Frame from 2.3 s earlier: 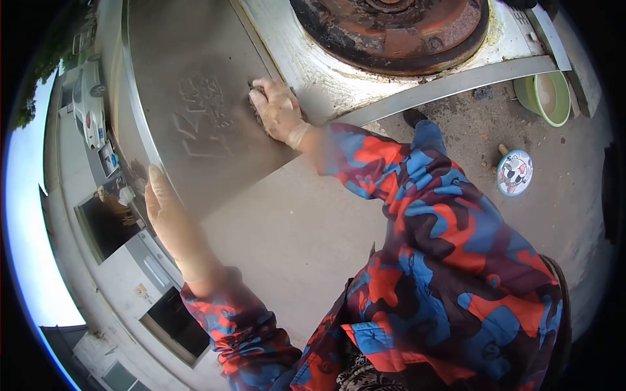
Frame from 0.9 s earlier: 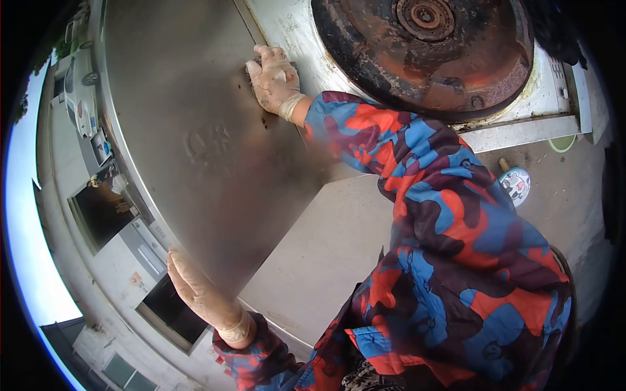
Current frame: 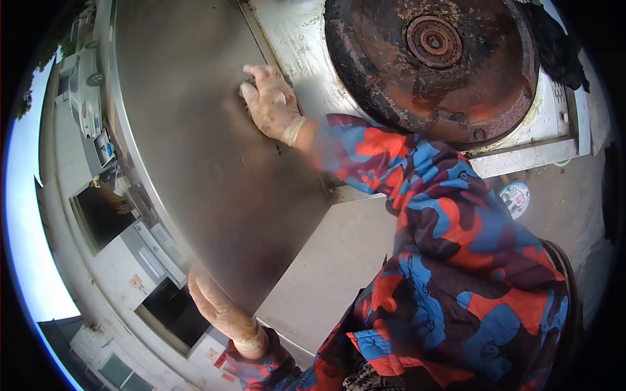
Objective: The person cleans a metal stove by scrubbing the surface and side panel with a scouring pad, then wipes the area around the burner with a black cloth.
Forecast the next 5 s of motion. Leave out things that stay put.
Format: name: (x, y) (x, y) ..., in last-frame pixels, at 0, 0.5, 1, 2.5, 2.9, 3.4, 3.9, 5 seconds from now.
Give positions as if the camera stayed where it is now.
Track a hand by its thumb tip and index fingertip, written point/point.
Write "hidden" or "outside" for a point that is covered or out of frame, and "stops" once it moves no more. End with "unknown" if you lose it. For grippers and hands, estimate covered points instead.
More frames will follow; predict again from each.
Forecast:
steel wool scouring pad: (249, 88) (253, 118) (261, 154) (249, 113) (220, 151) (227, 205) (279, 117) (334, 131)
left hand: (198, 279)/(204, 264) (199, 280)/(204, 265) (196, 282)/(202, 264) (195, 281)/(203, 264) (217, 277)/(202, 265) (201, 276)/(204, 259) (200, 270)/(207, 256) (206, 274)/(207, 257)
right hand: (243, 89)/(250, 69) (248, 117)/(252, 90) (255, 160)/(252, 129) (247, 107)/(250, 81) (216, 169)/(214, 133) (228, 217)/(224, 195) (271, 125)/(283, 109) (352, 136)/(343, 128)

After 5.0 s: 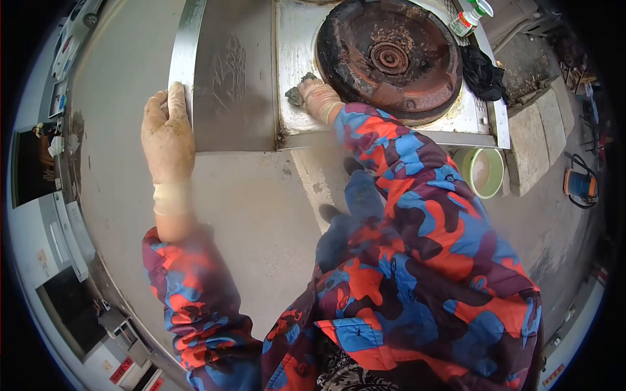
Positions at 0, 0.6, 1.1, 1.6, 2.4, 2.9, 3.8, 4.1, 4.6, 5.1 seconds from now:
steel wool scouring pad: (297, 94) (311, 99) (295, 80) (290, 43) (300, 92) (287, 72) (291, 77) (288, 62) (287, 60) (289, 80)
left hand: (180, 89)/(173, 101) (171, 88)/(165, 96) (168, 91)/(162, 100) (173, 96)/(164, 103) (170, 97)/(161, 101) (172, 99)/(164, 104) (171, 98)/(160, 107) (171, 98)/(160, 106) (171, 98)/(160, 104) (172, 91)/(167, 100)
right hand: (310, 100)/(305, 95) (321, 112)/(323, 109) (301, 93)/(303, 91) (296, 74)/(298, 71) (302, 98)/(305, 93) (294, 71)/(294, 56) (295, 80)/(302, 65) (291, 59)/(300, 49) (292, 56)/(305, 52) (292, 78)/(298, 64)

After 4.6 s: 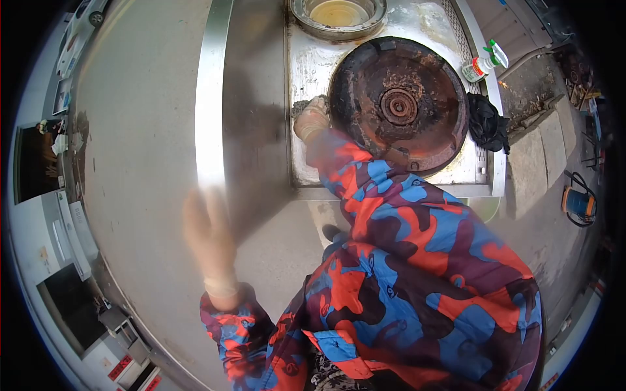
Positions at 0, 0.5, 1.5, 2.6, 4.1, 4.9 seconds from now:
steel wool scouring pad: (302, 108) (303, 128) outside outside (243, 22) (254, 79)
left hand: (210, 194)/(196, 188) (212, 192)/(204, 189) (238, 196)/(195, 177) (237, 199)/(193, 182) (241, 191)/(193, 182) (220, 193)/(195, 174)
right hand: (308, 106)/(320, 99) (306, 126)/(312, 112) outside outside (229, 37)/(235, 5) (244, 102)/(250, 60)

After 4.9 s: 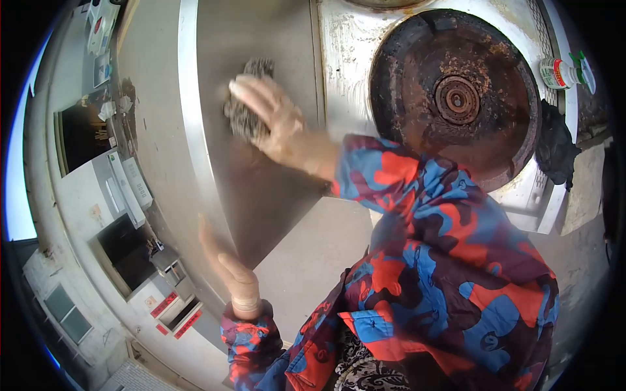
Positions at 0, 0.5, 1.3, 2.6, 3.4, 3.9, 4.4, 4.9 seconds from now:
steel wool scouring pad: (247, 106) (304, 76) (316, 96) (321, 19) outside outside outside outside
left hand: (220, 252)/(204, 217) (218, 252)/(206, 220) (221, 249)/(209, 220) (231, 254)/(206, 233) (232, 247)/(207, 227) (235, 245)/(206, 226) (239, 245)/(208, 225) (240, 241)/(209, 223)
right hand: (243, 134)/(234, 87) (296, 84)/(308, 62) (321, 111)/(322, 83) (320, 23)/(321, 15) outside outside outside outside

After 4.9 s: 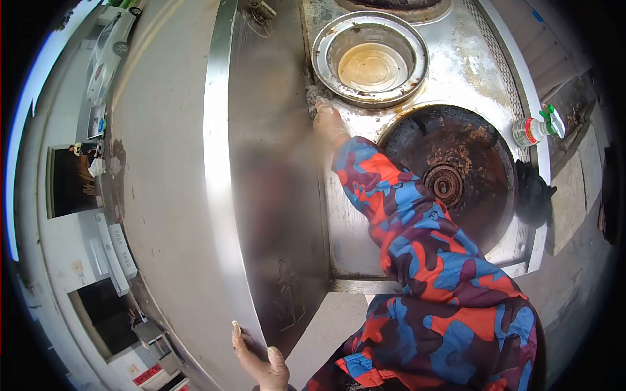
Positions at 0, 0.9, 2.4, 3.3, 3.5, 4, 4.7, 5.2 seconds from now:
steel wool scouring pad: (314, 98) (332, 207) (380, 252) (384, 270) (406, 268) (448, 274) (513, 247) (500, 235)
black cloth: (533, 195) (533, 195) (533, 195) (533, 195) (533, 195) (533, 195) (528, 193) (543, 209)
left hand: (271, 344)/(236, 328) (272, 344)/(237, 330) (394, 266)/(383, 261) (397, 279)/(385, 280) (422, 278)/(406, 279) (457, 287)/(452, 278) (514, 268)/(515, 254) (504, 258)/(505, 241)
right hand: (312, 103)/(315, 97) (331, 221)/(328, 216) (489, 295)/(487, 289) (507, 269)/(504, 262) (508, 269)/(505, 261) (505, 265)/(503, 258) (536, 203)/(539, 186) (543, 241)/(558, 216)

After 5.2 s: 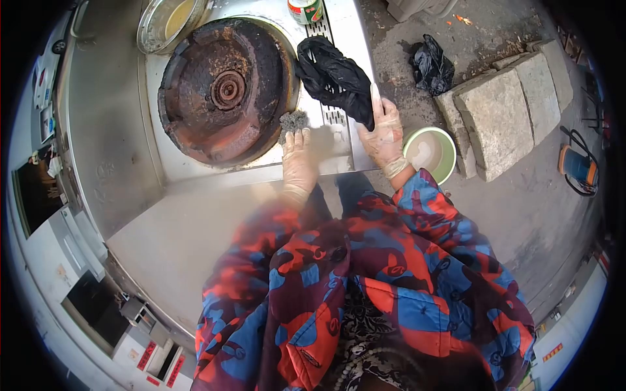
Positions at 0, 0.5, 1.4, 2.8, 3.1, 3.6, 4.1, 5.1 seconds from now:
steel wool scouring pad: (293, 123) (300, 120) (299, 121) (299, 123) (311, 65) (308, 60) (286, 154) (301, 114)
black cloth: (335, 78) (319, 66) (418, 115) (350, 92) (348, 89) (349, 87) (349, 89) (348, 93)
left hand: (313, 151)/(306, 130) (303, 151)/(301, 137) (310, 154)/(303, 132) (306, 146)/(305, 134) (319, 84)/(316, 74) (317, 78)/(315, 67) (284, 160)/(290, 148) (298, 139)/(302, 124)
right hand: (361, 124)/(373, 85) (345, 93)/(336, 69) (469, 143)/(452, 96) (350, 116)/(349, 100) stops

